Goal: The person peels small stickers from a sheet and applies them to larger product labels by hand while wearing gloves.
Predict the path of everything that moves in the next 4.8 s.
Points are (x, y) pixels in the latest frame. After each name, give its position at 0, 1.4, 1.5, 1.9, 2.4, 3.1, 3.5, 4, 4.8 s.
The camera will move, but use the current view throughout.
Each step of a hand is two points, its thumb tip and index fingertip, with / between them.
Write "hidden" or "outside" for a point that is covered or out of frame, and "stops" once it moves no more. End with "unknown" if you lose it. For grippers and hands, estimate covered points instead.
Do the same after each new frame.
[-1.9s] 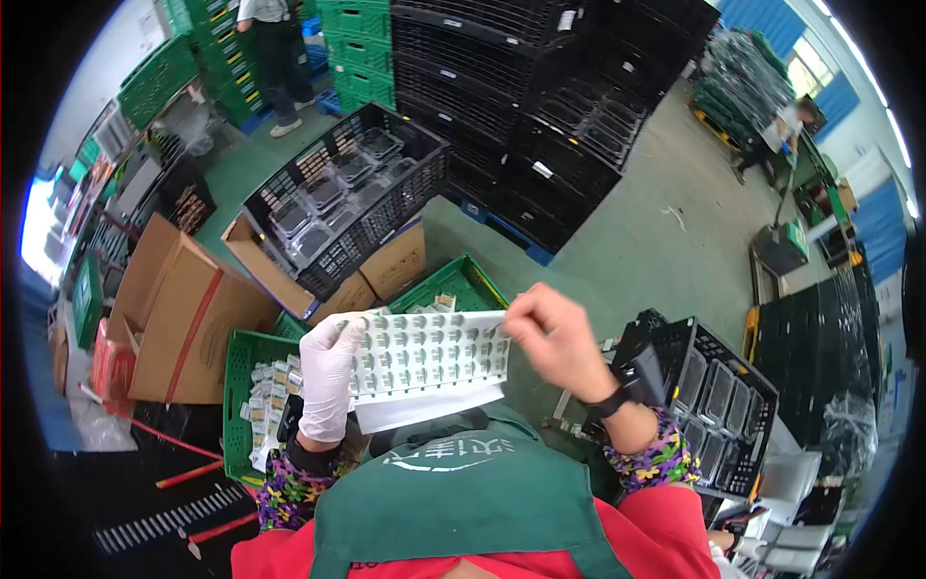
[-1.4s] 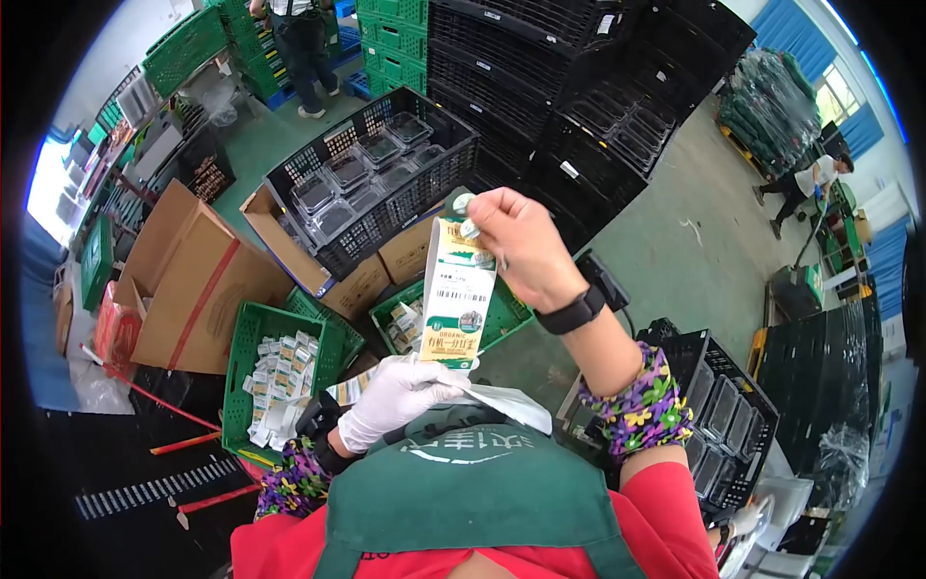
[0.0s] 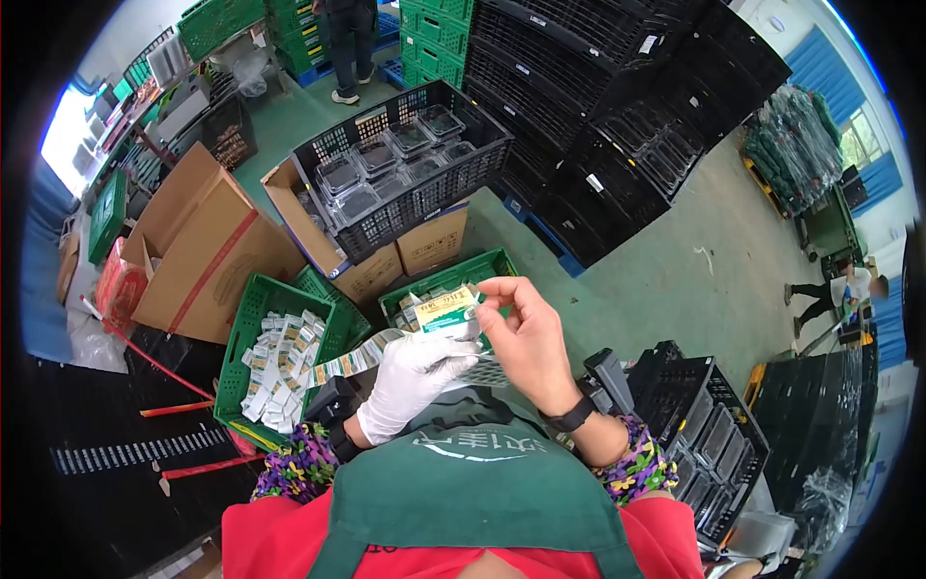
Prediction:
white sheet of small round stickers: (477, 373) (482, 374) (457, 366) (465, 353) (465, 353) (463, 351) (495, 378) (522, 420) (508, 395)
long strip of green and yellow product labels: (446, 310) (444, 313) (430, 309) (426, 305) (416, 298) (408, 292) (447, 316) (490, 290) (459, 302)
small round stickers: hidden hidden hidden hidden hidden (479, 321) (533, 315) (538, 246) hidden
left hand: (470, 363)/(470, 345) (463, 358)/(465, 343) (439, 338)/(440, 325) (427, 316)/(432, 312) (415, 310)/(419, 308) (415, 296)/(426, 303) (452, 350)/(455, 335) (475, 397)/(480, 391) (483, 384)/(483, 370)
right hand: (480, 316)/(484, 287) (507, 301)/(513, 284) (500, 329)/(508, 309) (508, 344)/(514, 327) (523, 321)/(527, 308) (520, 349)/(494, 320) (526, 266)/(536, 310) (532, 218)/(522, 243) (481, 285)/(487, 297)

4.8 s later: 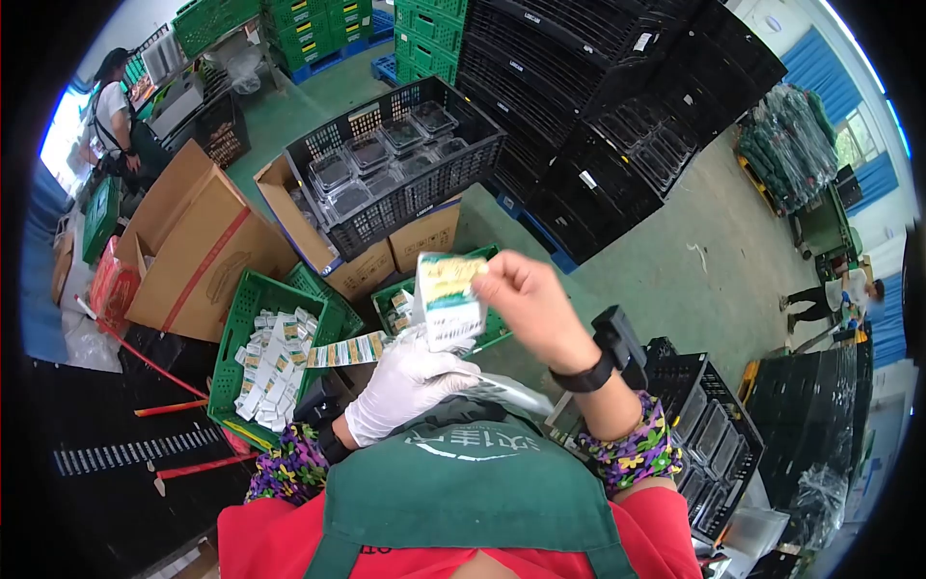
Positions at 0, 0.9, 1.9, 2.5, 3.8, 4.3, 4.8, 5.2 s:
white sheet of small round stickers: (499, 391) (473, 380) (461, 381) (469, 377) (484, 385) (469, 371) (473, 383) (498, 391)
long strip of green and yellow product labels: (450, 297) (436, 314) (431, 315) (421, 308) (478, 285) (442, 304) (444, 317) (457, 309)
small round stickers: hidden hidden hidden hidden (510, 201) (468, 313) (475, 305) (476, 264)
left hand: (474, 380)/(474, 366) (456, 366)/(456, 350) (452, 362)/(453, 347) (433, 350)/(438, 335) (455, 379)/(463, 368) (447, 349)/(455, 333) (442, 355)/(451, 341) (462, 377)/(469, 364)
right hand: (471, 280)/(478, 291) (478, 307)/(478, 293) (486, 327)/(465, 299) (487, 304)/(496, 293) (518, 191)/(513, 200) (467, 314)/(475, 323) (478, 298)/(478, 309) (483, 258)/(483, 271)

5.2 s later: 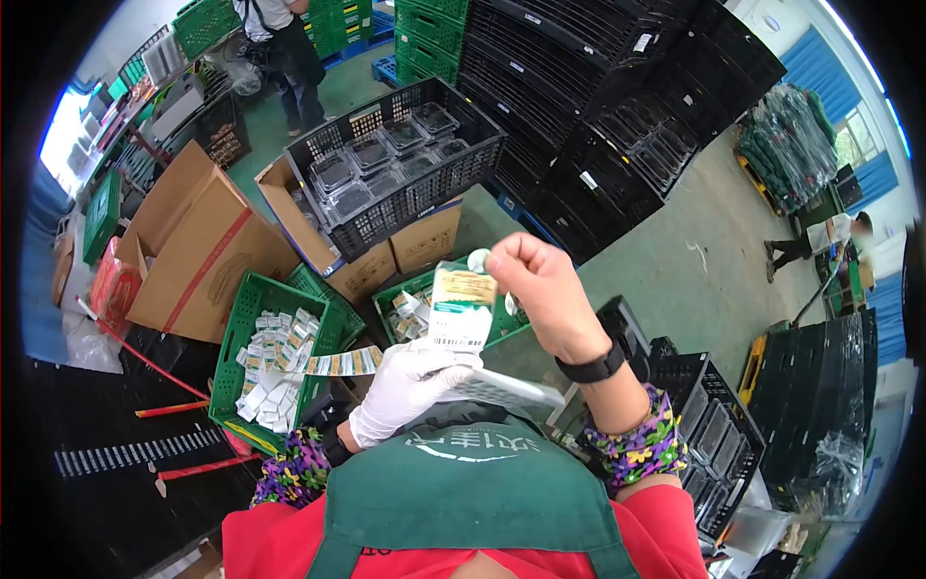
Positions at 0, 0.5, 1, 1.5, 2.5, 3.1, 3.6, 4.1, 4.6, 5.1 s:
white sheet of small round stickers: (502, 388) (469, 349) (500, 393) (466, 371) (500, 383) (460, 379) (456, 373) (454, 379) (494, 392) (471, 371)
long strip of green and yellow product labels: (462, 307) (443, 305) (473, 288) (431, 309) (457, 296) (423, 313) (409, 308) (432, 316) (458, 300) (416, 307)
small round stickers: (480, 262) (498, 273) (515, 284) hidden hidden hidden hidden hidden hidden hidden
small round stickers: hidden hidden hidden hidden hidden hidden hidden hidden (486, 239) (461, 304)
left hand: (467, 375)/(473, 361) (464, 366)/(470, 347) (467, 388)/(471, 375) (454, 359)/(459, 342) (467, 378)/(474, 362) (454, 366)/(455, 348) (427, 338)/(430, 326) (438, 335)/(443, 334) (455, 374)/(466, 367) (439, 353)/(446, 342)
right hand: (487, 256)/(487, 269) (473, 293)/(489, 306) (506, 234)/(502, 250) (462, 315)/(466, 292) (477, 260)/(471, 270) (457, 315)/(452, 293) (465, 334)/(472, 308) (457, 338)/(462, 330) (492, 230)/(488, 241) (465, 315)/(471, 317)

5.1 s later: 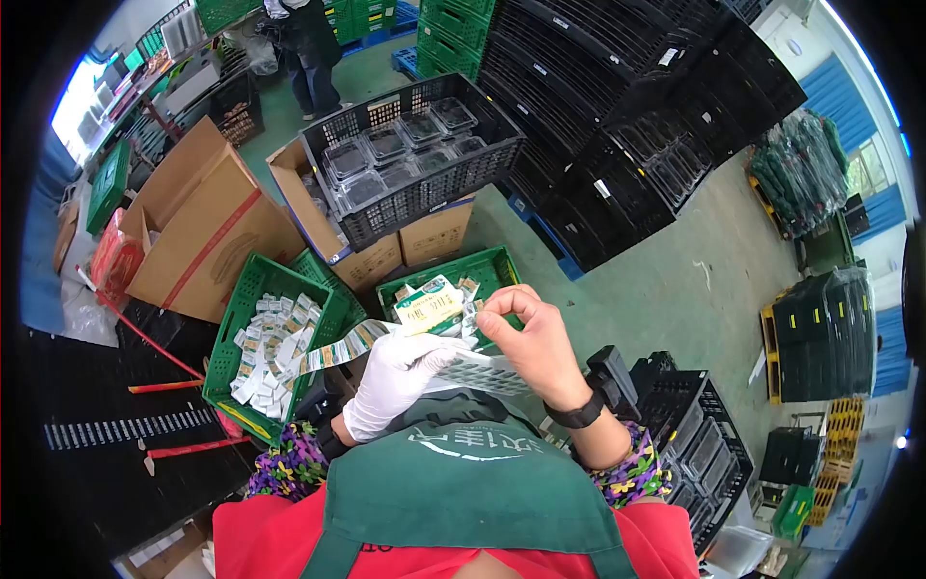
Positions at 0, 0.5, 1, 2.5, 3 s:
white sheet of small round stickers: (482, 375) (480, 382) (471, 334) (499, 381) (501, 389)
long strip of green and yellow product labels: (431, 307) (433, 315) (386, 277) (450, 312) (472, 290)
small round stickers: hidden hidden hidden (529, 303) (527, 226)
left hand: (451, 355)/(459, 344) (450, 357)/(455, 345) (382, 287)/(398, 282) (454, 352)/(461, 342) (463, 369)/(471, 359)
right hand: (480, 319)/(486, 321) (489, 309)/(501, 300) (536, 334)/(548, 298) (532, 292)/(530, 295) (530, 216)/(529, 226)

